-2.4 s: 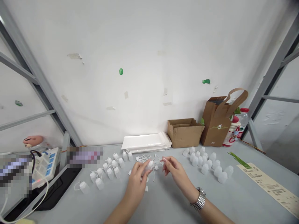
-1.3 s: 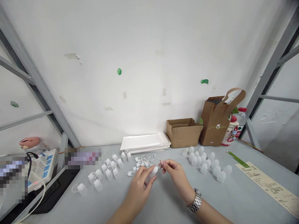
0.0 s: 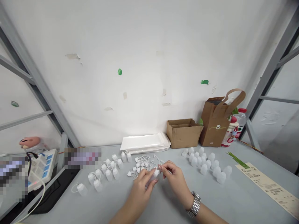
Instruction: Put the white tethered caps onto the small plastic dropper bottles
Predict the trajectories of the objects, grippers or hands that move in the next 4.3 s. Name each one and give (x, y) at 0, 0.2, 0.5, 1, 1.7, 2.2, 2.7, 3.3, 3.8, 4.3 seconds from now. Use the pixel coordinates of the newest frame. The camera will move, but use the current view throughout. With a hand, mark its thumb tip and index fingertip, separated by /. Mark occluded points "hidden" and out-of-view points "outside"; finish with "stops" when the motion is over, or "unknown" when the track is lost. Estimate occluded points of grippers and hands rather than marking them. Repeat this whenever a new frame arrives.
small dropper bottle with white tethered cap: (155, 174) (156, 175) (148, 157) (124, 166) stops
small translucent dropper bottle: (204, 169) (204, 169) (204, 169) (204, 169) (204, 169) (206, 168) (180, 174) (161, 176) (158, 170) (153, 175)
left hand: (155, 180)/(158, 170) (158, 180)/(160, 171) (154, 177)/(157, 176) (163, 196)/(159, 199) (155, 183)/(157, 179) (139, 166)/(142, 166) (142, 171)/(149, 170) (145, 170)/(150, 170) (147, 169)/(148, 171) (146, 163)/(144, 166)
right hand: (159, 165)/(160, 174) (160, 165)/(160, 173) (153, 147)/(151, 152) (121, 160)/(124, 162) (161, 160)/(158, 158) (203, 165)/(207, 164) (177, 172)/(179, 176) (166, 177)/(164, 177) (160, 171)/(160, 170) (153, 179)/(152, 178)

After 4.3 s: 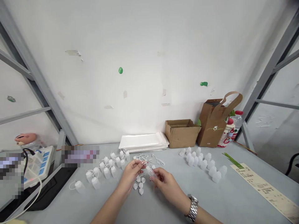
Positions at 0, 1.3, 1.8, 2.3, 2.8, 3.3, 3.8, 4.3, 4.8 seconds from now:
thin white cap tether: (144, 164) (145, 164) (145, 164) (147, 164) (147, 165) (148, 166) (148, 165) (149, 167) (150, 169)
left hand: (145, 162)/(143, 164) (146, 165)/(145, 164) (146, 164)/(145, 163) (148, 165)/(147, 163) (148, 166)/(147, 163) (150, 166)/(149, 165) (149, 164)/(148, 166) (151, 167)/(147, 159) (150, 171)/(153, 168)
right hand: (151, 177)/(150, 177) (151, 176)/(150, 173) (151, 179)/(150, 175) (152, 177)/(151, 173) (151, 178)/(151, 176) (152, 179)/(151, 177) (153, 178)/(153, 177) (153, 179)/(153, 178) (154, 180)/(155, 182)

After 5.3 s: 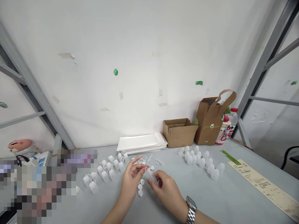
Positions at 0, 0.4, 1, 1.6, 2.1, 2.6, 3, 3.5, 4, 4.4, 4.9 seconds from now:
left hand: (146, 167)/(142, 157) (147, 167)/(141, 158) (147, 167)/(145, 162) (149, 167)/(149, 167) (150, 170)/(154, 167) (149, 173)/(155, 168) (150, 170)/(155, 168) (150, 168)/(154, 164) (147, 170)/(153, 165) (148, 171)/(154, 165) (147, 171)/(154, 169)
right hand: (151, 180)/(153, 182) (150, 182)/(152, 183) (150, 181)/(151, 181) (151, 181)/(154, 182) (151, 180)/(153, 182) (149, 181)/(150, 185) (151, 178)/(150, 184) (151, 178)/(150, 182) (149, 179)/(149, 182) (148, 181)/(150, 182) (150, 181)/(152, 192)

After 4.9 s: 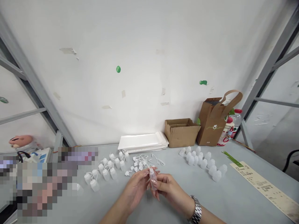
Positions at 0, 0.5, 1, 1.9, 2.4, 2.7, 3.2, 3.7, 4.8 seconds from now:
small translucent dropper bottle: (153, 177) (155, 182) (156, 194) (152, 175) (153, 176) (153, 177) (153, 177) (153, 177) (153, 174)
thin white cap tether: (148, 169) (150, 168) (146, 175) (146, 167) (149, 166) (149, 167) (151, 166) (150, 166) (154, 166)
left hand: (149, 170)/(156, 169) (151, 172)/(155, 171) (151, 180)/(155, 172) (150, 171)/(153, 163) (150, 171)/(155, 163) (148, 172)/(154, 164) (147, 172)/(154, 164) (147, 172)/(153, 165) (152, 173)/(154, 163)
right hand: (152, 181)/(153, 192) (158, 181)/(153, 192) (162, 193)/(158, 207) (157, 172)/(150, 180) (157, 173)/(155, 182) (157, 174)/(156, 183) (156, 174)/(157, 183) (155, 175)/(156, 184) (150, 179)/(149, 180)

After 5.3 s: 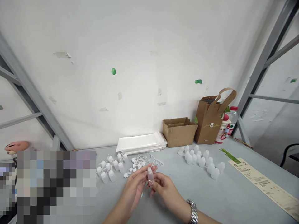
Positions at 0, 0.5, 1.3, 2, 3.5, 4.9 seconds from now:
small translucent dropper bottle: (150, 176) (149, 179) (139, 171) (142, 167) (150, 175) (150, 178)
thin white cap tether: (151, 166) (150, 168) (135, 157) (139, 157) hidden hidden
white dropper cap: hidden hidden (152, 167) (156, 164) (156, 172) (155, 175)
left hand: (147, 172)/(152, 165) (146, 174)/(150, 167) (139, 163)/(140, 160) (146, 167)/(140, 162) (150, 178)/(153, 170) (148, 182)/(151, 178)
right hand: (148, 181)/(148, 184) (149, 184)/(147, 188) (154, 165)/(152, 166) (156, 164)/(154, 162) (155, 172)/(156, 173) (157, 175)/(156, 178)

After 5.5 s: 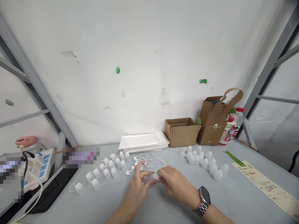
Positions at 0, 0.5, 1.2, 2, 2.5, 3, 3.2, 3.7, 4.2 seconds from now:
left hand: (150, 179)/(144, 163) (149, 177)/(146, 158) (148, 175)/(146, 158) (153, 176)/(148, 160) (153, 177)/(150, 162) stops
right hand: (161, 177)/(159, 182) (158, 175)/(157, 176) (159, 163)/(161, 174) (161, 163)/(161, 170) (161, 163)/(162, 171) (159, 164)/(164, 175) (159, 165)/(160, 173) (161, 162)/(159, 170) (159, 165)/(159, 167)

